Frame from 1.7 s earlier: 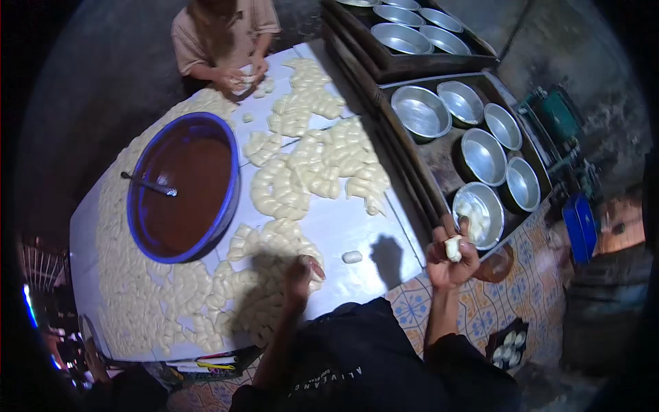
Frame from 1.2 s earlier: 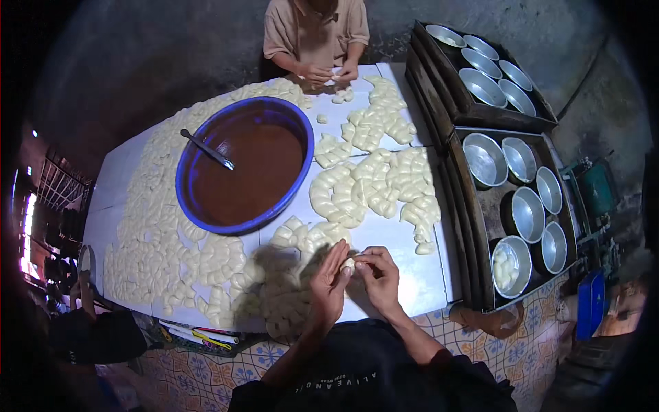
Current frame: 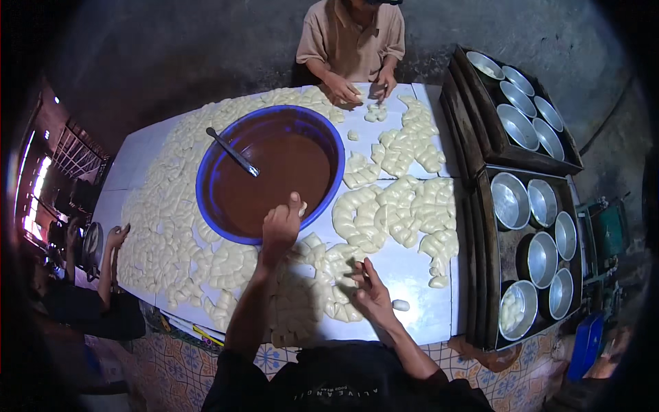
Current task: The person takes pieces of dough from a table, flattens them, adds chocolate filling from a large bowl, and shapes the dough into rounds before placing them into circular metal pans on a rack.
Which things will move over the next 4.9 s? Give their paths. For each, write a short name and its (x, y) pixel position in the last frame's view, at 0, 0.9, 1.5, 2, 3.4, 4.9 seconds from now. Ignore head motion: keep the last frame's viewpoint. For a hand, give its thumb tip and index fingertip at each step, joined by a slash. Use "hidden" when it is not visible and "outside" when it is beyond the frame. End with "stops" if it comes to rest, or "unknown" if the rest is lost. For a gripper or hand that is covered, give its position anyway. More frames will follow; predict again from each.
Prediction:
small dough piece: (302, 209) (374, 306) (401, 295) stops
small dough piece: (438, 281) (438, 281) (438, 281) (444, 282) (298, 216) (405, 284)
left hand: (297, 194)/(299, 206) (368, 302)/(369, 297) (362, 307)/(365, 294) (352, 299)/(354, 297) (300, 184)/(300, 207) (352, 298)/(352, 286)
right hand: (358, 289)/(365, 258) (369, 305)/(369, 293) (397, 303)/(395, 287) (436, 283)/(441, 276) (370, 290)/(373, 253) (399, 293)/(396, 282)

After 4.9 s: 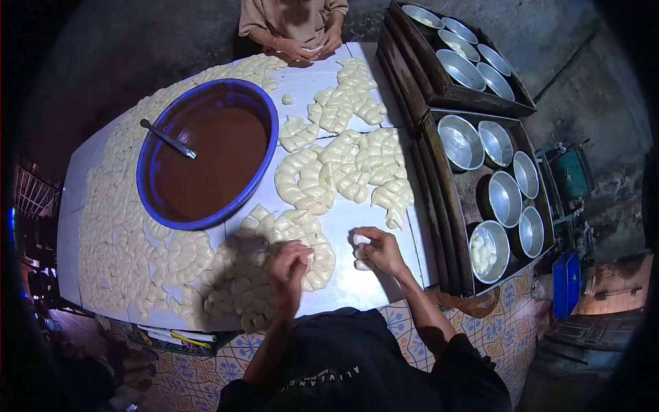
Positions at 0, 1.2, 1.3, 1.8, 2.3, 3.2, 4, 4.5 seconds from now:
small dough piece: hidden (331, 226) (304, 258) (311, 263) (309, 227) (230, 192) (321, 262) (336, 290)
left hand: (308, 265)/(305, 253) (285, 229)/(288, 215) (290, 228)/(311, 218) (309, 261)/(309, 251) (244, 237)/(294, 207) (209, 158)/(233, 185) (316, 267)/(313, 252) (334, 294)/(331, 275)
right hand: (357, 252)/(352, 241) (338, 229)/(332, 209) (326, 251)/(316, 230) (315, 258)/(308, 243) (320, 263)/(318, 206) (309, 248)/(312, 218) (327, 262)/(326, 248) (338, 288)/(333, 273)

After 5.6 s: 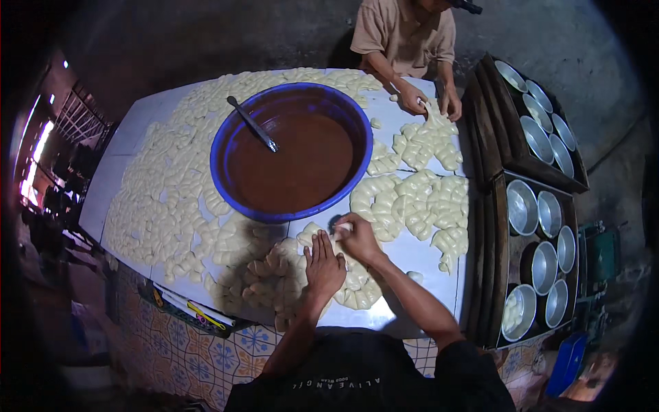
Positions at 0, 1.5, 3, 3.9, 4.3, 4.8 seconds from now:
small dough piece: (342, 230) (330, 188) (431, 280) stops
small dough piece: hidden hidden hidden (331, 254) (384, 265) (387, 250)
left hand: (341, 253)/(322, 229) (321, 163)/(325, 186) (398, 284)/(402, 267) (312, 250)/(313, 223) (381, 272)/(378, 259) (326, 242)/(372, 236)
right hand: (348, 226)/(346, 221) (378, 261)/(387, 232) (424, 284)/(427, 269) (331, 257)/(326, 251) (383, 266)/(383, 253) (385, 261)/(366, 238)

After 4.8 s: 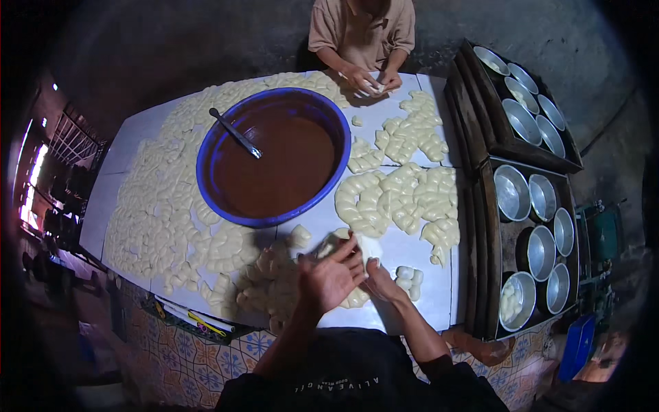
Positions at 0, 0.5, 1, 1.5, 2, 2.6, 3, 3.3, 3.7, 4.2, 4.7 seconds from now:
small dough ball: (402, 292) (402, 292) (402, 292) hidden hidden (394, 279) (485, 270) (530, 242) hidden hidden hidden
small dough piece: (368, 248) (301, 195) (347, 259) (355, 281) (379, 289) hidden hidden hidden hidden hidden hidden
small dough piece: hidden hidden hidden hidden hidden hidden hidden hidden hidden (323, 243) (375, 266)
left hand: (303, 246)/(352, 236) (303, 193)/(295, 187) (343, 259)/(342, 246) (359, 275)/(356, 275) (365, 300)/(362, 278) (379, 265)/(376, 256) (359, 246)/(368, 232) (314, 236)/(326, 233) (300, 246)/(300, 233) (315, 252)/(295, 231) (367, 263)/(372, 252)
right hand: (365, 260)/(347, 238) (356, 254)/(357, 232) (354, 269)/(354, 257) (362, 282)/(359, 272) (382, 295)/(369, 264) (382, 290)/(384, 271) (489, 271)/(485, 251) (545, 231)/(543, 230) (398, 246)/(391, 233) (324, 247)/(319, 235) (372, 274)/(379, 253)

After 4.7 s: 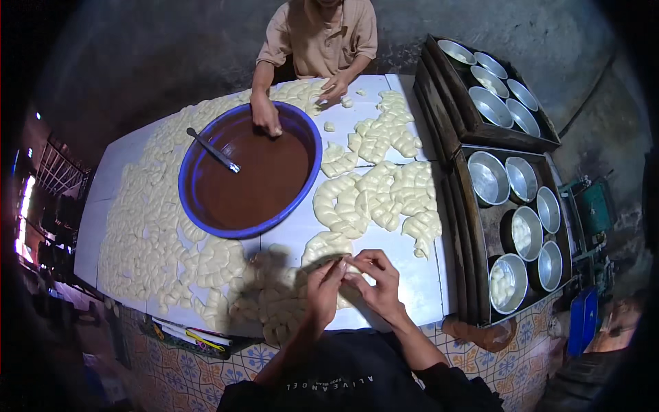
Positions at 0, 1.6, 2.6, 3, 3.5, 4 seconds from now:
small dough piece: (350, 267) (290, 220) (363, 282) (378, 272) (386, 281) (386, 281)
small dough piece: hidden hidden hidden hidden (281, 256) (337, 267)
left hand: (343, 265)/(347, 254) (267, 211)/(288, 214) (357, 288)/(351, 271) (305, 274)/(311, 270) (265, 281)/(268, 275) (333, 268)/(332, 262)
right hand: (349, 274)/(352, 254) (341, 253)/(331, 242) (365, 283)/(367, 260) (388, 281)/(387, 252) (285, 257)/(275, 251) (344, 252)/(332, 252)

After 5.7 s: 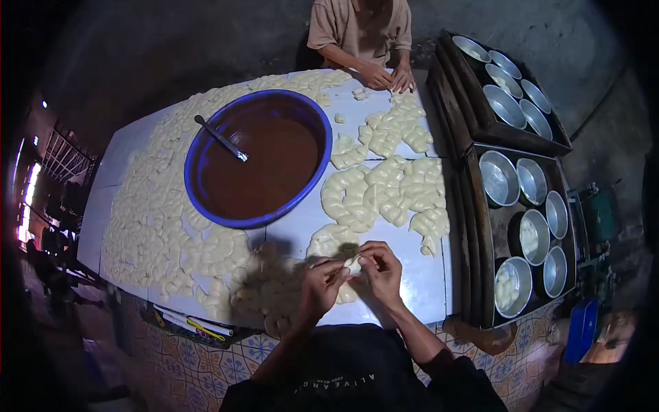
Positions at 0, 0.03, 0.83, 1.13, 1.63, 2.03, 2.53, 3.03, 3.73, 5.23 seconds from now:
small dough piece: (353, 265) (353, 266) (384, 260) (385, 269) (385, 283) (385, 283) (385, 283) (385, 283) (385, 283) hidden
small dough piece: hidden hidden (427, 249) (427, 249) (428, 246) (440, 232) (463, 300) (435, 297) stops
large dough clump: (429, 226) (429, 226) (429, 226) (429, 226) (429, 226) (429, 226) (443, 234) (433, 233) (427, 231) (375, 276)
left hand: (346, 268)/(344, 258) (347, 268)/(346, 261) (335, 265)/(336, 256) (320, 269)/(321, 262) (323, 268)/(326, 263) (320, 272)/(324, 270) (334, 268)/(338, 267) (341, 270)/(344, 265) (341, 265)/(342, 260) (361, 262)/(366, 259)
right hand: (356, 262)/(353, 252) (357, 263)/(353, 253) (389, 259)/(386, 249) (383, 285)/(378, 266) (435, 246)/(435, 239) (441, 229)/(448, 227) (464, 297)/(473, 299) (443, 297)/(449, 284) (441, 234)/(443, 236) (384, 274)/(386, 265)

